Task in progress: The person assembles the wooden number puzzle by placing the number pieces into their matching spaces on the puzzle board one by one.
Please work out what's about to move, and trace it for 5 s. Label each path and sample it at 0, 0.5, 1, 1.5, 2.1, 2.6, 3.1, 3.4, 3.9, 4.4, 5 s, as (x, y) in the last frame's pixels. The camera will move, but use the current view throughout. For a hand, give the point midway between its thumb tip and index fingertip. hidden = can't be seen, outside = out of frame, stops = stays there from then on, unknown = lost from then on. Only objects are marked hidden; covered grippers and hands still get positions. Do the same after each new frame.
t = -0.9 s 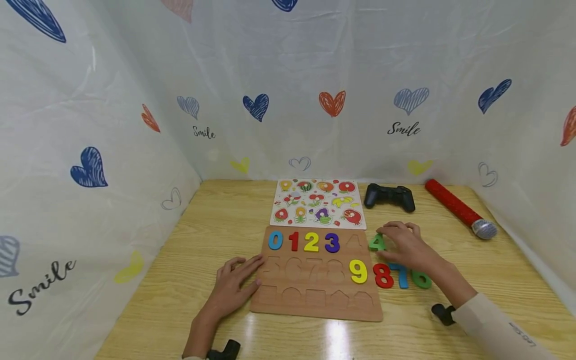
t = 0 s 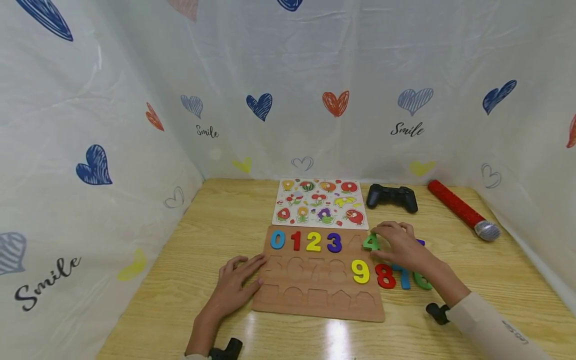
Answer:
green number 4 piece: (371, 243) (368, 243) (363, 244) (359, 243) stops
right hand: (370, 245) (365, 247) (361, 249) (357, 248) (355, 248) (354, 246) (364, 247) (376, 248) (390, 249) (402, 251) (413, 251)

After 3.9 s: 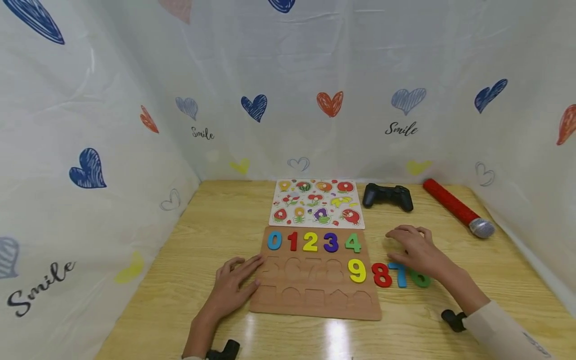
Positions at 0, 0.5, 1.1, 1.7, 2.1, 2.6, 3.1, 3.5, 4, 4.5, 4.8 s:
purple number 5 piece: (413, 244) (413, 244) (416, 247) (415, 246) (412, 247) (406, 248) (394, 248) (387, 250) (377, 252) (367, 256) (362, 257)
right hand: (386, 248) (397, 250) (409, 250) (412, 251) (410, 250) (403, 251) (392, 252) (385, 254) (377, 256) (368, 258) (363, 260)

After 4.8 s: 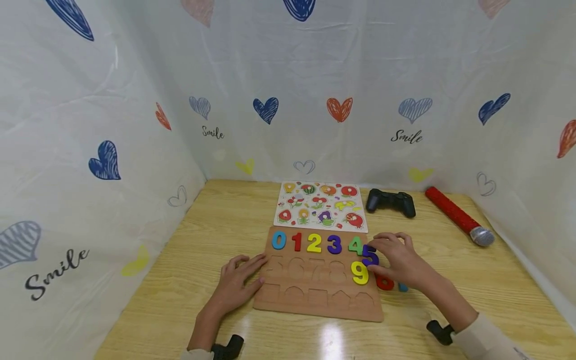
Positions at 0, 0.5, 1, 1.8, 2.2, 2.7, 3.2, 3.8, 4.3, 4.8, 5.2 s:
purple number 5 piece: (370, 256) (362, 257) (353, 258) (343, 260) (337, 261) (329, 263) (321, 264) (309, 264) (299, 264) (292, 264) (286, 265)
right hand: (367, 261) (358, 264) (349, 264) (339, 264) (332, 265) (324, 266) (315, 268) (302, 268) (291, 268) (286, 268) (279, 268)

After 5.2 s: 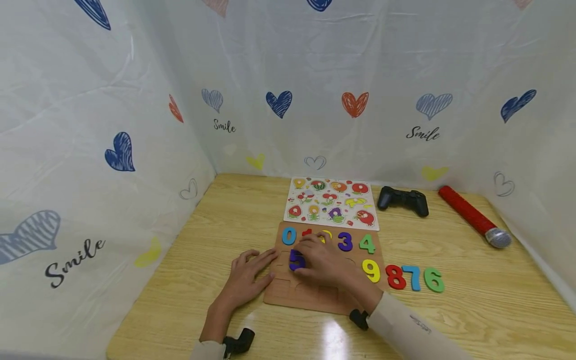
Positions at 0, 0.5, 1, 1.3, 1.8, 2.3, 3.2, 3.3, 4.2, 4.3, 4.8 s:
purple number 5 piece: (297, 261) (289, 261) stops
right hand: (290, 264) (282, 262) (279, 265) (278, 264) (280, 262) (296, 266) (332, 272) (337, 272) (364, 276) (366, 276) (382, 277)

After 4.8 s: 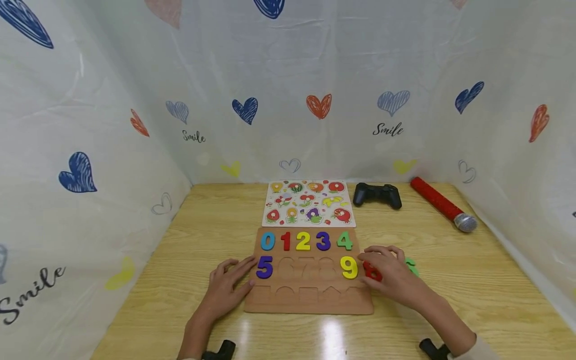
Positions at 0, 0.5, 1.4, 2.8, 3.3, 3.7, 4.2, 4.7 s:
green number 6 piece: (411, 266) (411, 266) (411, 266) (409, 268) (405, 267) (394, 267) (379, 266) (366, 266)
right hand: (357, 273) (368, 273) (388, 273) (407, 271) (402, 269) (392, 269) (376, 269) (364, 271)

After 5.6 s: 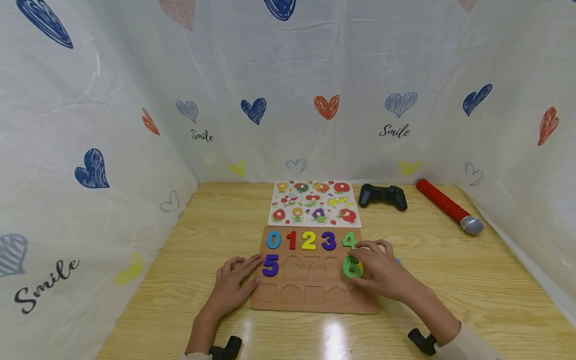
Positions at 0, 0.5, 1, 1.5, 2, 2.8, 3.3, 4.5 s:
green number 6 piece: (352, 267) (342, 267) (334, 266) (322, 267) (315, 266) (302, 264) (297, 263) (292, 265)
right hand: (346, 271) (336, 271) (328, 269) (317, 269) (309, 269) (295, 266) stops

